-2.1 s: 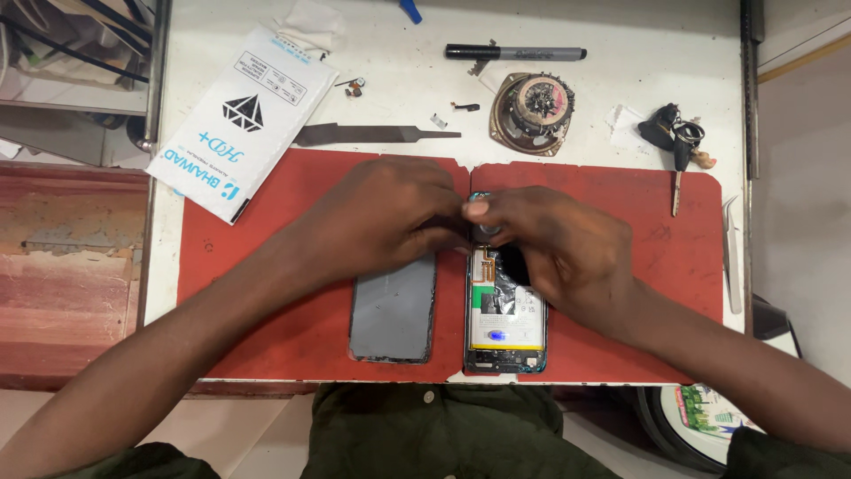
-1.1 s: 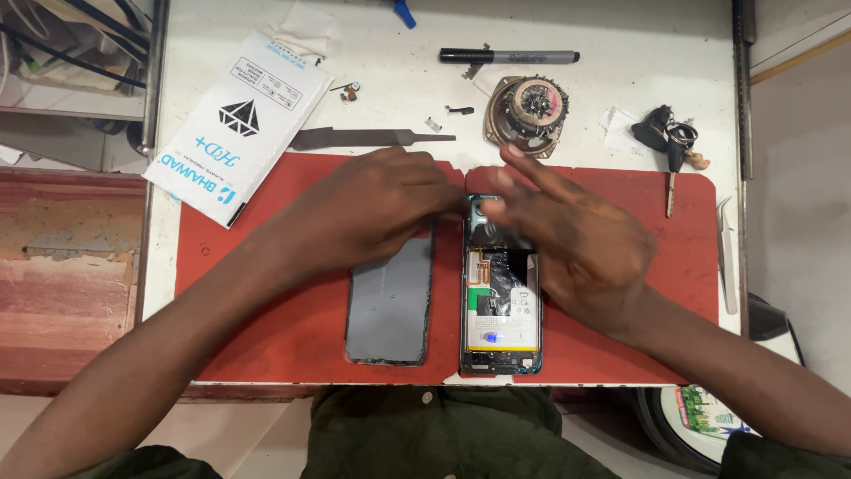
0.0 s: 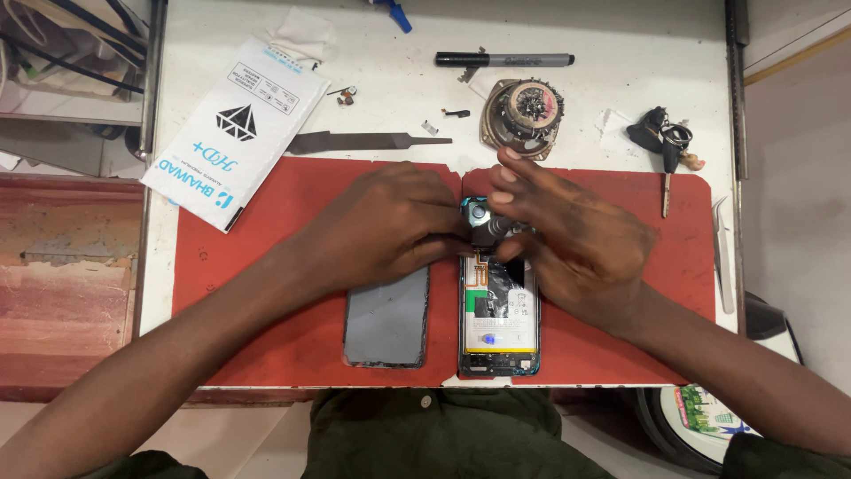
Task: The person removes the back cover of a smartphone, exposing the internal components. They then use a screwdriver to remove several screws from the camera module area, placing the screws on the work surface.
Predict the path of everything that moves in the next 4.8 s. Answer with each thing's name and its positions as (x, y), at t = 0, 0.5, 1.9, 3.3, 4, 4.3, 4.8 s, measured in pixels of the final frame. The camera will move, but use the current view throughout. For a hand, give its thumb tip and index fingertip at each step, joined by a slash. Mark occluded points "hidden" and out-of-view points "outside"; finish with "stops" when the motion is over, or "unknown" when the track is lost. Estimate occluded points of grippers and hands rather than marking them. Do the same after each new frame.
grey precision screwdriver: (495, 226) (496, 227) (507, 208) (497, 219) (484, 219) (481, 220) (492, 223)
left hand: (449, 251)/(461, 237) (453, 249)/(454, 240) (462, 267)/(455, 238) (455, 261)/(451, 237) (453, 257)/(453, 231) (450, 256)/(451, 231) (451, 249)/(455, 227)
right hand: (519, 222)/(503, 196) (533, 220)/(510, 194) (515, 217)/(524, 153) (534, 215)/(508, 186) (499, 203)/(471, 189) (511, 202)/(473, 190) (518, 213)/(493, 190)

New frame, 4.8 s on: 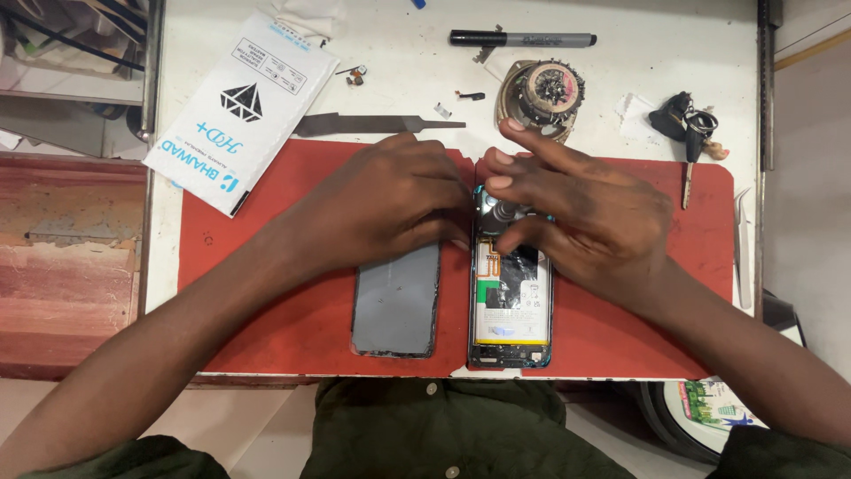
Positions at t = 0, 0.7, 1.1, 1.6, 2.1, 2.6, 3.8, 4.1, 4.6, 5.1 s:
grey precision screwdriver: (501, 212) (498, 218) (513, 198) (525, 191) (540, 170) (519, 170) (507, 177) (498, 192) (506, 190) (512, 184)
left hand: (457, 238)/(461, 215) (454, 242)/(464, 232) (467, 251)/(462, 236) (470, 247)/(463, 229) (391, 289)/(401, 280) (410, 287)/(402, 270) (454, 219)/(468, 209) (450, 197)/(463, 185) (457, 196)/(454, 183) (451, 212)/(460, 198)
right hand: (527, 201)/(504, 176) (536, 211)/(504, 189) (519, 211)/(520, 152) (526, 205)/(550, 130) (532, 191)/(567, 109) (518, 187)/(543, 104) (515, 188)/(507, 150) (525, 184)/(499, 156) (540, 174)/(513, 146) (541, 178)/(524, 146)

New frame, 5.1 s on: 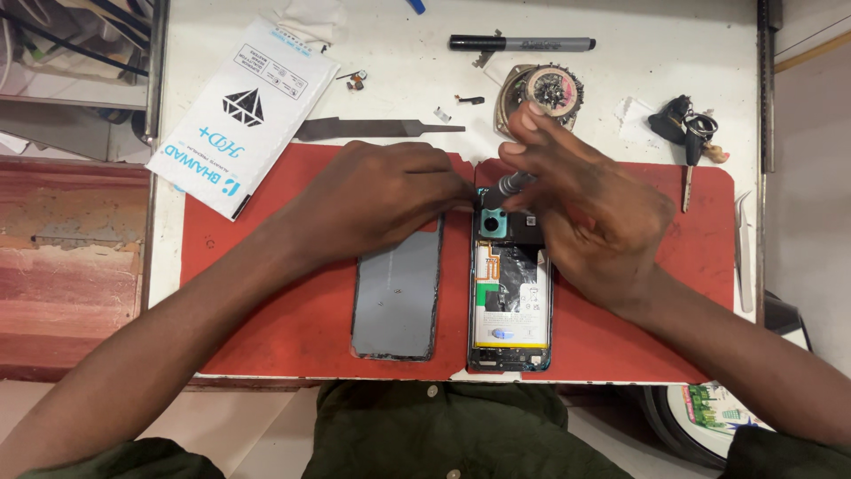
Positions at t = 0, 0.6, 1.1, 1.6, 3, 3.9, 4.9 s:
grey precision screwdriver: (512, 184) (508, 183) (506, 187) (524, 171) (517, 166) (515, 176) (546, 134)
left hand: (452, 211)/(461, 197) (462, 221)/(464, 204) (466, 225)/(464, 210) (469, 235)/(458, 207) (464, 232)/(454, 204) (465, 230)/(458, 205) (452, 246)/(443, 234)
right hand: (541, 177)/(524, 145) (541, 182)/(522, 139) (537, 182)/(521, 140) (527, 182)/(549, 110) (525, 177)/(534, 102) (539, 178)/(522, 132) (541, 148)/(581, 74)

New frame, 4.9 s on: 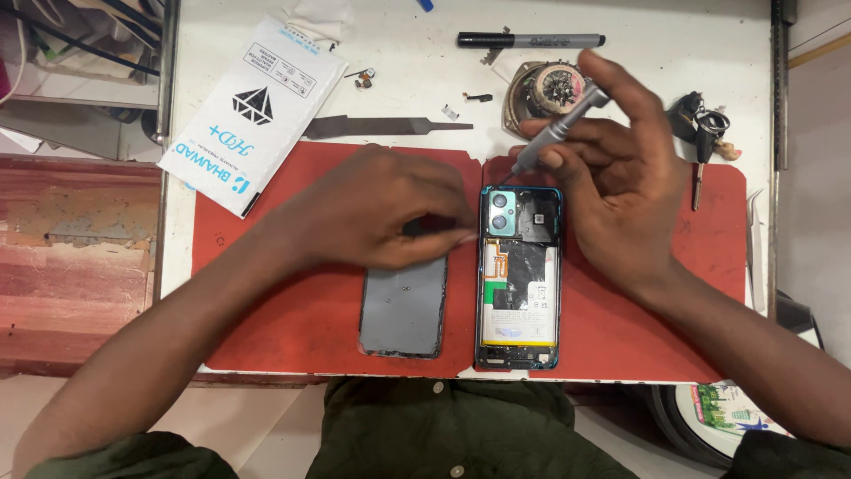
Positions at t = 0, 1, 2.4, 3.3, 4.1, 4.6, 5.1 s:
grey precision screwdriver: (555, 132) (527, 145) (527, 148) (510, 173) (516, 167) (538, 142) (530, 153)
left hand: (459, 244)/(449, 232) (417, 282)/(384, 271) (512, 168)/(535, 139) (504, 187)/(527, 171) (520, 190)/(525, 152) (474, 97)/(491, 88) (487, 124)/(499, 110)
right hand: (549, 146)/(591, 71) (544, 160)/(535, 103) (556, 164)/(524, 110) (574, 223)/(496, 146) (583, 212)/(510, 130) (528, 156)/(542, 95) (568, 170)/(540, 119)

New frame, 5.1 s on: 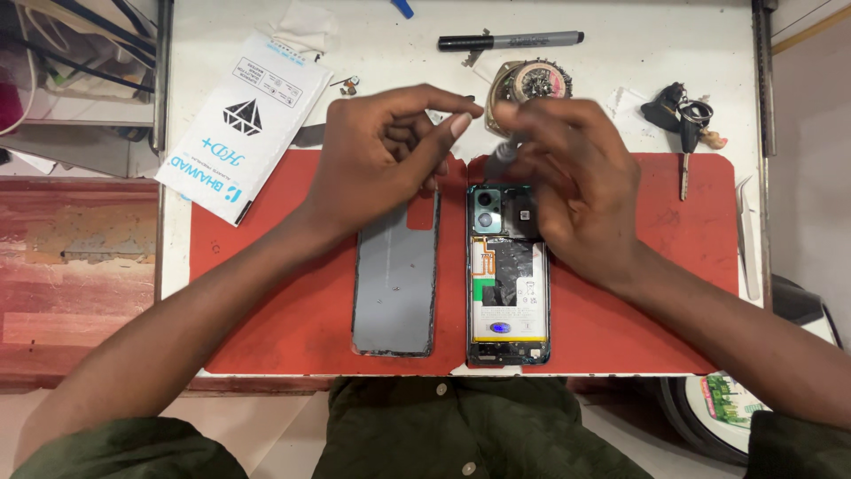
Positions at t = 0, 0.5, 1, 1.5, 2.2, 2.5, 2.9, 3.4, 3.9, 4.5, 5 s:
grey precision screwdriver: (504, 153) (510, 152) (515, 156) (519, 149) (521, 151) (539, 128) (548, 124) (534, 130) (524, 141) (524, 150) (528, 144)
left hand: (460, 127)/(472, 113) (459, 141)/(470, 123) (472, 192)/(473, 174) (469, 216)/(467, 185) (467, 209)/(463, 188) (471, 213)/(476, 179) (460, 215)/(458, 202) (398, 294)/(406, 276) (428, 262)/(426, 248) (469, 210)/(459, 189) (468, 202)/(458, 184)
right hand: (546, 167)/(507, 119) (532, 158)/(523, 106) (537, 157)/(532, 103) (539, 151)/(536, 93) (543, 154)/(532, 99) (536, 145)/(569, 59) (546, 137)/(583, 54) (538, 145)/(547, 66) (536, 153)/(531, 89) (543, 151)/(524, 118) (556, 142)/(536, 111)

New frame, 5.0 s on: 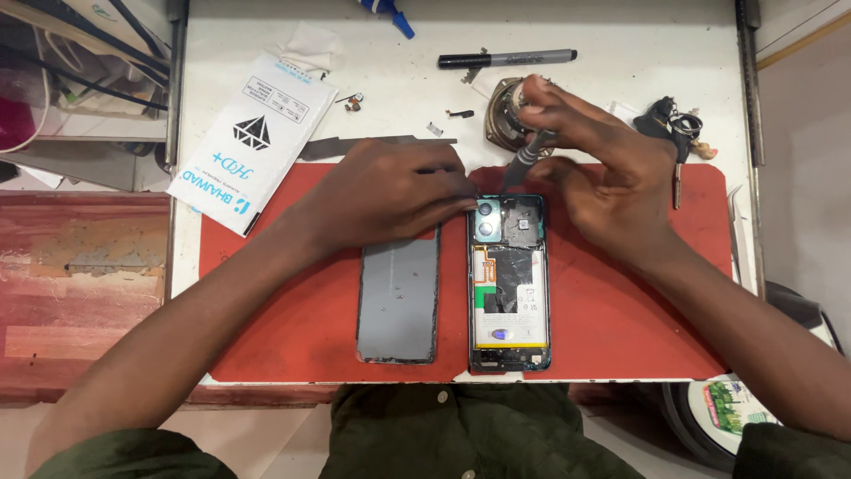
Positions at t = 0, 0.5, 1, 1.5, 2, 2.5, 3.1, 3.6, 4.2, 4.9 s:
grey precision screwdriver: (527, 156) (528, 155) (528, 159) (529, 153) (527, 158) (526, 158) (550, 139) (562, 135) (589, 113) (544, 152)
left hand: (469, 212)/(459, 195) (467, 204)/(456, 190) (463, 213)/(459, 195) (462, 206)/(466, 194) (464, 206)/(465, 193) (468, 210)/(469, 197) (493, 218)/(493, 197) (487, 204)/(493, 187) (429, 298)/(435, 286) (399, 320)/(396, 292)
right hand: (553, 154)/(533, 124) (563, 152)/(539, 109) (563, 151)/(533, 104) (554, 150)/(535, 101) (554, 150)/(532, 103) (549, 156)/(531, 114) (558, 152)/(593, 73) (557, 148)/(608, 64) (585, 123)/(649, 36) (530, 167)/(548, 91)

